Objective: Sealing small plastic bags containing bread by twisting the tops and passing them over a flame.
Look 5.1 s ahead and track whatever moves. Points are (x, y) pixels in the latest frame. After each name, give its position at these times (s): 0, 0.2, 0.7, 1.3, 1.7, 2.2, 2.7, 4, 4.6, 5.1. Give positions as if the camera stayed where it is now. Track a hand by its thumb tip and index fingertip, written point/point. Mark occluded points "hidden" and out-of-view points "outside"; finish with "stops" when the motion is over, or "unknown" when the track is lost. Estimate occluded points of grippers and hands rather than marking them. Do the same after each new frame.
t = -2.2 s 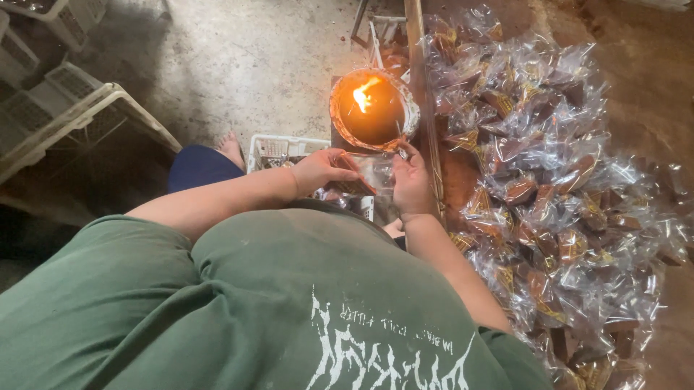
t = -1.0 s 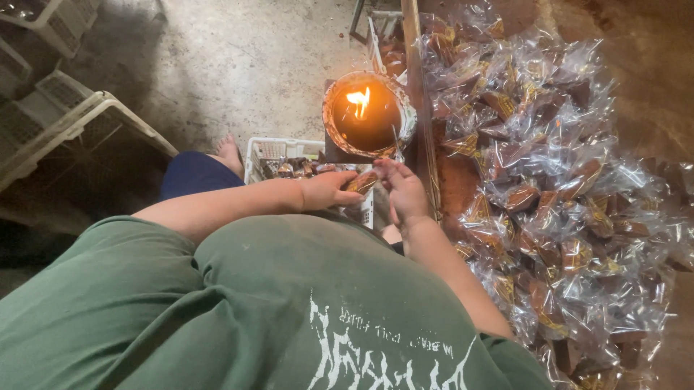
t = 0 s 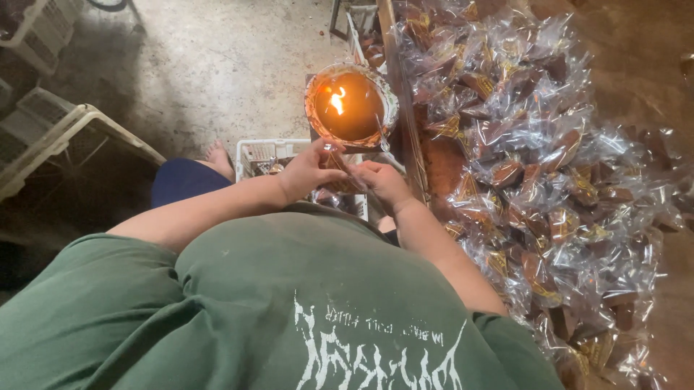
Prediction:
bread in clear plastic bag: hidden hidden (485, 151) (341, 172) (338, 174) (337, 178) (342, 175) (342, 183) hidden hidden
bread in clear plastic bag: hidden hidden hidden hidden hidden hidden hidden hidden (480, 141) (344, 169)
left hand: (348, 180)/(346, 148) (346, 177)/(338, 157) (343, 182)/(344, 166) (335, 180)/(332, 161) (335, 168)/(332, 168) (338, 165)/(332, 167) (347, 194)/(341, 181) (342, 173)/(343, 162) (333, 168)/(333, 163) (335, 169)/(336, 154)
right hand: (345, 170)/(349, 179) (394, 142)/(396, 140) (475, 167)/(496, 151) (368, 162)/(363, 162) (342, 183)/(343, 166) (361, 158)/(353, 147) (376, 149)/(376, 156) (344, 168)/(342, 178) (499, 141)/(507, 134) (386, 167)/(373, 167)

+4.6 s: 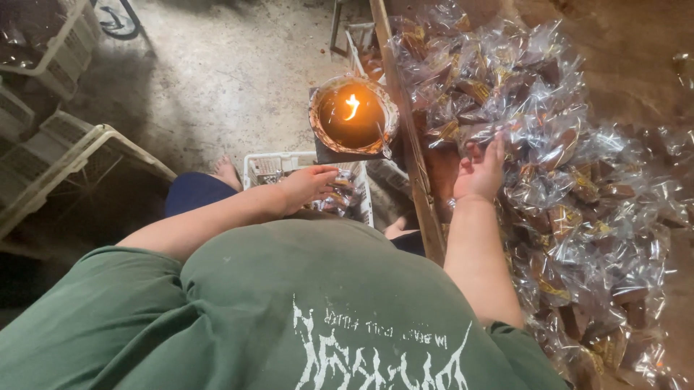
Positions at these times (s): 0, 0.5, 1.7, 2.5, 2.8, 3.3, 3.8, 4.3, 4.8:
bread in clear plastic bag: (477, 143) (348, 175) (345, 180) (352, 168) (342, 197) hidden hidden hidden hidden
bread in clear plastic bag: hidden hidden hidden hidden hidden hidden (407, 127) (342, 188) (341, 185)
left hand: (337, 174)/(337, 171) (338, 174)/(339, 161) (354, 199)/(349, 177) (341, 173)/(336, 153) (346, 181)/(350, 176) (339, 178)/(338, 173) (331, 158)/(335, 160) (341, 190)/(340, 152) (345, 178)/(348, 171)
right hand: (496, 142)/(503, 135) (388, 171)/(376, 172) (382, 151)/(373, 149) (374, 153)/(371, 155) (371, 156)/(369, 161) (469, 143)/(474, 140) (424, 145)/(425, 138) (359, 172)/(368, 141) (356, 167)/(360, 164)

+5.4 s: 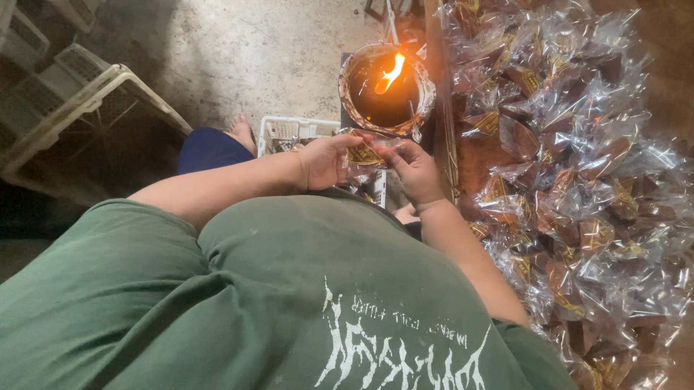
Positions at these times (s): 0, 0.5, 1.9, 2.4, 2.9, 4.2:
bread in clear plastic bag: (364, 155) (364, 164) (372, 127) (387, 153) (367, 161) hidden
bread in clear plastic bag: (518, 138) (518, 138) (518, 138) (518, 138) (518, 138) (367, 155)
left hand: (362, 140)/(371, 135) (363, 150)/(359, 148) (375, 128)/(377, 145) (380, 168)/(382, 166) (369, 163)/(353, 141) (360, 142)/(358, 138)
right hand: (379, 150)/(383, 150) (389, 153)/(390, 134) (426, 128)/(423, 121) (405, 136)/(402, 134) (505, 129)/(522, 132) (383, 154)/(384, 151)

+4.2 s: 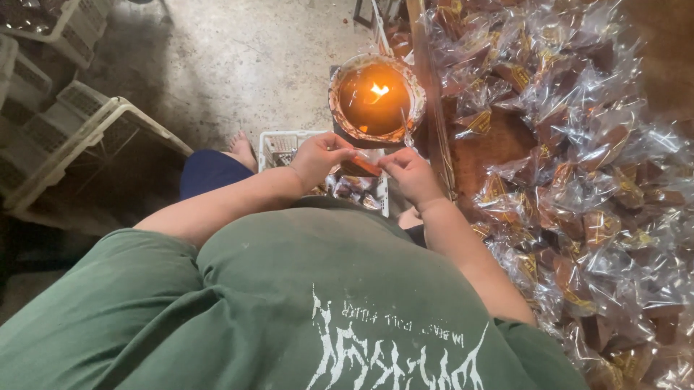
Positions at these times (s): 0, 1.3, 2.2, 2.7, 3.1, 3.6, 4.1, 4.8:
bread in clear plastic bag: (363, 165) (368, 151) hidden hidden hidden hidden hidden hidden
bread in clear plastic bag: hidden hidden hidden (584, 151) (571, 160) (349, 165) (359, 169) (365, 165)
left hand: (355, 154)/(352, 149) (375, 155)/(378, 156) (351, 168)/(338, 154) (356, 172)/(351, 163) (353, 165)/(354, 154) (360, 171)/(360, 149) (361, 160)/(355, 157) (370, 183)/(370, 173)
right hand: (379, 163)/(380, 160) (394, 142)/(389, 140) (573, 145)/(608, 138) (507, 160)/(544, 157) (630, 164)/(620, 162) (369, 159)/(397, 114) (378, 151)/(374, 141) (362, 160)/(364, 157)

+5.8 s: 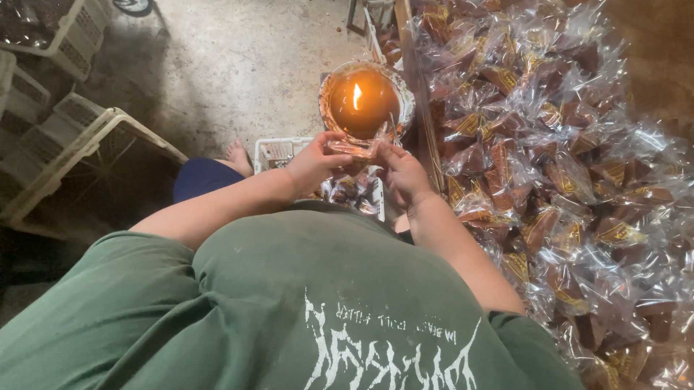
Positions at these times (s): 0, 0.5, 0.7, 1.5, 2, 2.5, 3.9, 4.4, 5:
bread in clear plastic bag: hidden hidden (464, 139) (354, 161) (351, 170) (361, 167) (349, 179) hidden hidden
bread in clear plastic bag: (463, 126) (463, 126) (463, 126) (463, 126) (463, 126) (463, 126) (463, 126) (457, 124) (348, 173)
left hand: (353, 161)/(344, 137) (336, 161)/(327, 150) (346, 161)/(343, 153) (349, 157)/(349, 153) (347, 155)/(344, 156) (366, 191)/(362, 163) (355, 166)/(361, 162) (344, 165)/(343, 154) (351, 171)/(345, 162)
right hand: (378, 141)/(376, 143) (440, 149)/(468, 133) (460, 141)/(472, 122) (372, 153)/(367, 155) (383, 144)/(378, 130) (393, 141)/(387, 148) (390, 148)/(395, 153) (442, 142)/(449, 132) (378, 149)/(372, 136)

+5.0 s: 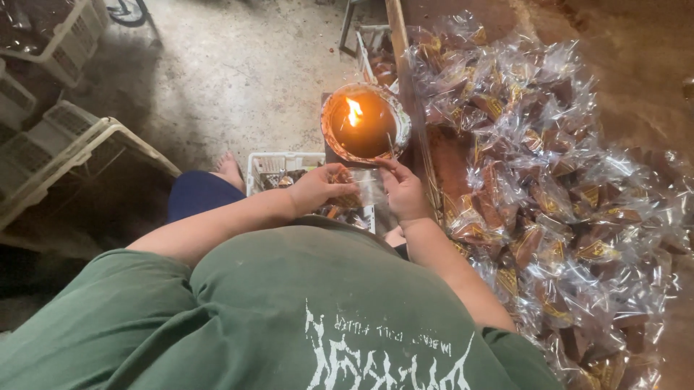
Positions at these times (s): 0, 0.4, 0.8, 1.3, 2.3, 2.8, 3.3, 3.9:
bread in clear plastic bag: (352, 191) (347, 184) (353, 181) (354, 171) hidden hidden hidden hidden
bread in clear plastic bag: hidden hidden hidden hidden (489, 163) (468, 148) (352, 183) (356, 188)
left hand: (354, 189)/(349, 180) (350, 173)/(345, 168) (361, 193)/(366, 186) (363, 178)/(367, 177) (346, 187)/(336, 179) (340, 186)/(339, 179) (352, 178)/(356, 170) (360, 192)/(358, 180)
right hand: (381, 169)/(376, 156) (369, 172)/(370, 182) (398, 153)/(392, 149) (376, 160)/(369, 154) (487, 180)/(511, 177) (483, 155)/(485, 156) (391, 156)/(393, 158) (378, 166)/(381, 153)

